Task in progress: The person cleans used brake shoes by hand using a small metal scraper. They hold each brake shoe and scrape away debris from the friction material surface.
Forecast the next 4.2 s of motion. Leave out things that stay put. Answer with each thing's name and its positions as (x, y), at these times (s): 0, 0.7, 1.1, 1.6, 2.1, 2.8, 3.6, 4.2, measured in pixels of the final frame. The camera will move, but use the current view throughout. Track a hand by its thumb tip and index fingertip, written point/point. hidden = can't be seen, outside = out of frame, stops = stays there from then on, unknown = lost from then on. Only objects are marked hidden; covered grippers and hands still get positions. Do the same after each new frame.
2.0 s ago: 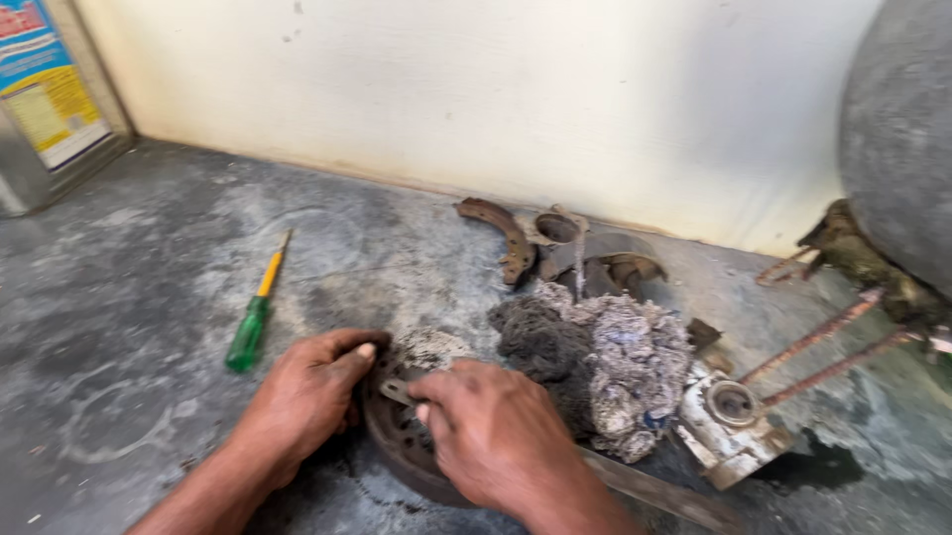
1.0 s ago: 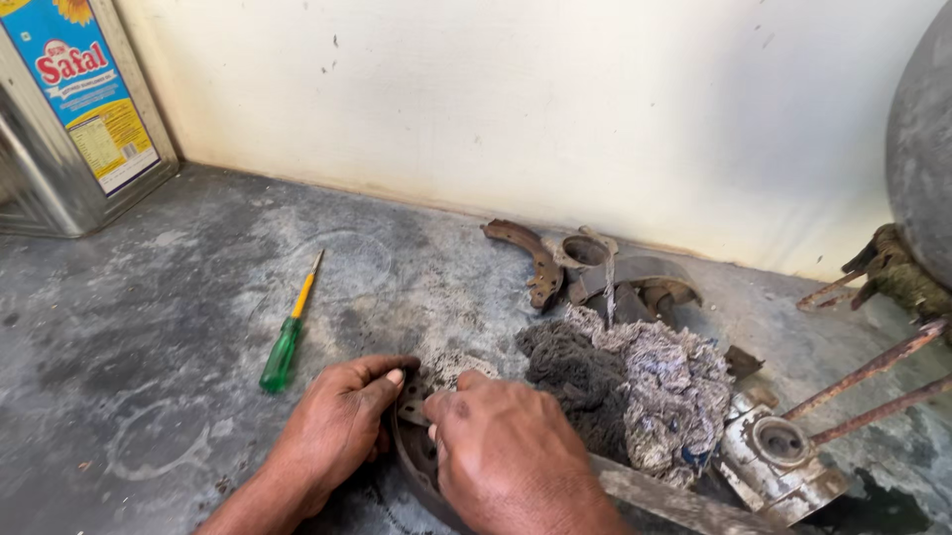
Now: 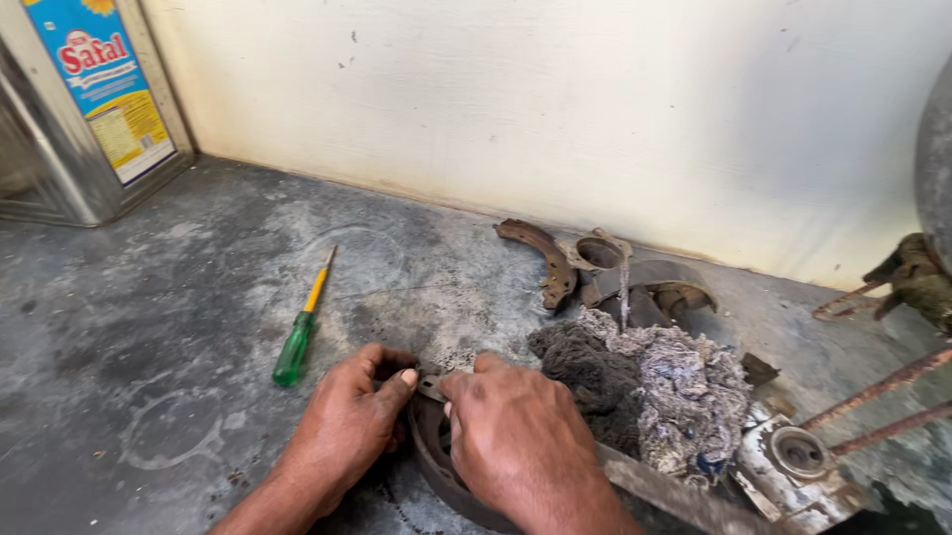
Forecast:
long flat metal scraper blade: (613, 465) (612, 453) (609, 451) (612, 456) (627, 459) (633, 465) (617, 460) (620, 449)
right hand: (456, 410)/(457, 402) (462, 399)/(465, 368) (461, 406)/(459, 378) (461, 410)/(455, 376) (462, 441)/(455, 415) (476, 443)/(465, 413) (463, 412)/(462, 376) (466, 415)/(463, 384)

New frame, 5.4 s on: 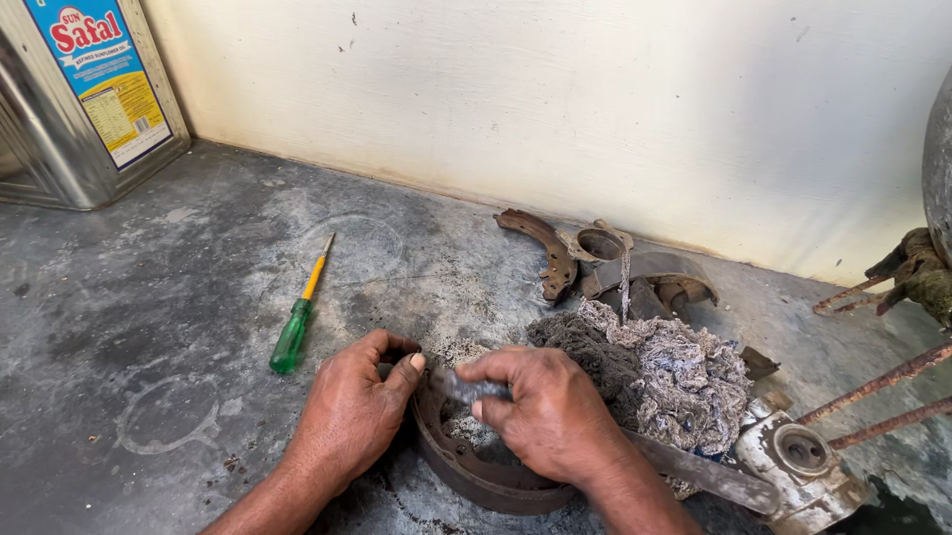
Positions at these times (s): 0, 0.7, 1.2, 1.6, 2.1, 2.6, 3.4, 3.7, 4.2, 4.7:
dark curved brake shoe: (449, 458) (446, 452) (445, 449) (441, 443) (437, 440) (442, 441) (434, 451) stops
long flat metal scraper blade: (638, 447) (640, 444) (673, 479) (702, 508) (650, 493) (645, 473) (630, 466) (636, 461) (612, 453) (603, 464)
right hand: (471, 412)/(458, 377) (469, 416)/(460, 382) (482, 403)/(479, 347) (494, 472)/(484, 458) (472, 437)/(459, 412) (467, 419)/(463, 403) (453, 400)/(451, 381) (464, 400)/(456, 383) (454, 394)/(447, 374) (454, 370)/(451, 349)

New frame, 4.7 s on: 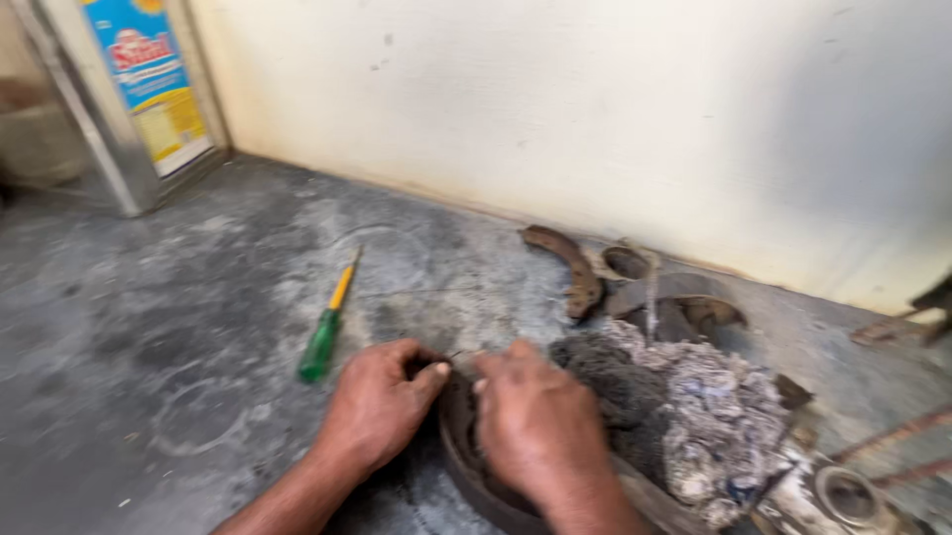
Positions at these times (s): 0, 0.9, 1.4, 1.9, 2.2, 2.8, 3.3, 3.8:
dark curved brake shoe: (461, 464) (471, 471) (474, 467) (474, 476) (476, 479) (476, 459) (447, 460) (429, 452)
long flat metal scraper blade: (634, 489) (646, 472) (648, 449) (639, 441) (645, 444) (651, 458) (632, 464) (624, 463)
left hand: (443, 367)/(433, 363) (444, 404)/(442, 366) (446, 397)/(441, 367) (446, 403)/(443, 367) (448, 403)/(443, 369) (449, 359)/(445, 322) (431, 392)/(435, 335) (417, 401)/(411, 350)
right hand: (482, 386)/(480, 364) (484, 389)/(475, 372) (498, 388)/(485, 367) (489, 414)/(475, 403) (490, 425)/(479, 403) (513, 380)/(517, 344) (498, 392)/(498, 362) (488, 384)/(491, 349)

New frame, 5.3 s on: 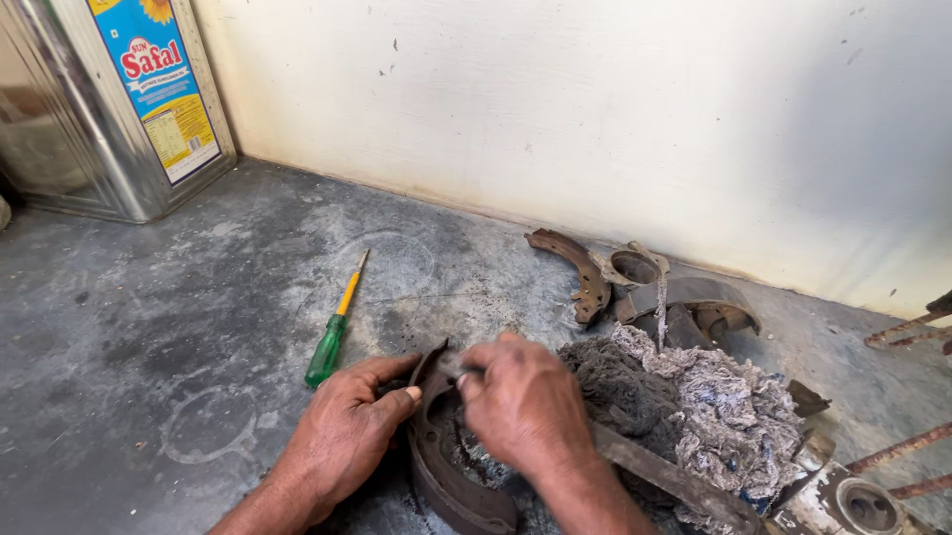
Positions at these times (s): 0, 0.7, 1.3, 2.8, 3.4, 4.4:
long flat metal scraper blade: (610, 444) (602, 444) (620, 472) (632, 475) (654, 473) (613, 457)
right hand: (470, 388)/(468, 380) (465, 393)/(464, 366) (479, 405)/(477, 382) (461, 429)/(459, 411) (517, 365)/(507, 339) (485, 369)/(480, 341)

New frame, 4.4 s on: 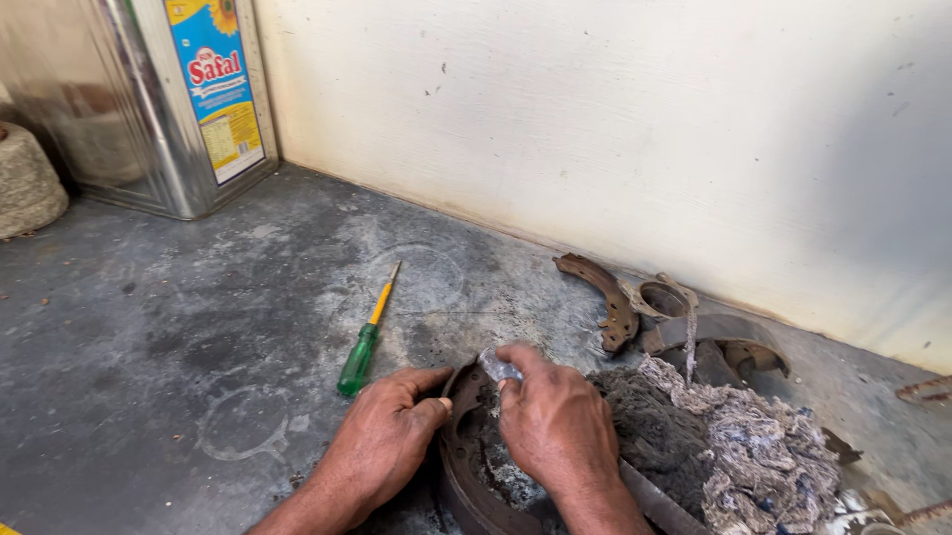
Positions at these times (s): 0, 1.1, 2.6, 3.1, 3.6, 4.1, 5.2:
long flat metal scraper blade: (637, 490) (644, 508) (641, 506) (653, 514) (658, 503) stops
left hand: (439, 405)/(448, 380) (442, 404)/(452, 374) (469, 424)/(470, 404) (472, 413)/(480, 386) (462, 413)/(472, 385) stops
right hand: (513, 391)/(507, 363) (472, 432)/(468, 407) (494, 432)/(493, 411) (503, 429)/(501, 407) (512, 432)/(504, 404) (508, 426)/(502, 389) (494, 445)/(485, 419)

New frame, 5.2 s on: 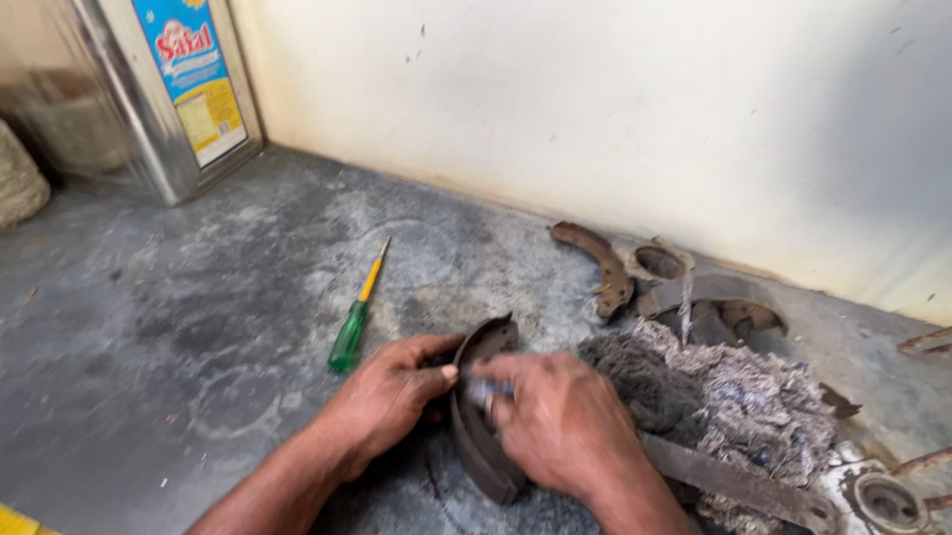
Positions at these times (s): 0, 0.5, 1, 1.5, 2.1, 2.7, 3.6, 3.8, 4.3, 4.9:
dark curved brake shoe: (467, 413) (470, 409) (472, 404) (475, 403) stops
long flat metal scraper blade: (657, 456) (661, 463) (657, 460) (662, 466) (665, 468) (646, 462) (647, 466) (654, 452) (659, 453) (689, 505)
left hand: (455, 375)/(474, 347) (463, 364)/(470, 334) (462, 359)/(476, 329) (465, 356)/(479, 327) (466, 355)/(477, 328) (467, 356)/(477, 325) (462, 356)/(474, 328) (463, 361)/(475, 332) (460, 363)/(477, 335) (463, 358)/(476, 328)
right hand: (493, 409)/(484, 384) (507, 405)/(501, 382) (514, 394)/(507, 370) (507, 401)/(498, 370) (521, 395)/(516, 375) (501, 354)/(502, 328) (515, 372)/(518, 354) (507, 354)/(512, 331) (501, 367)/(501, 341) (501, 411)/(499, 385)

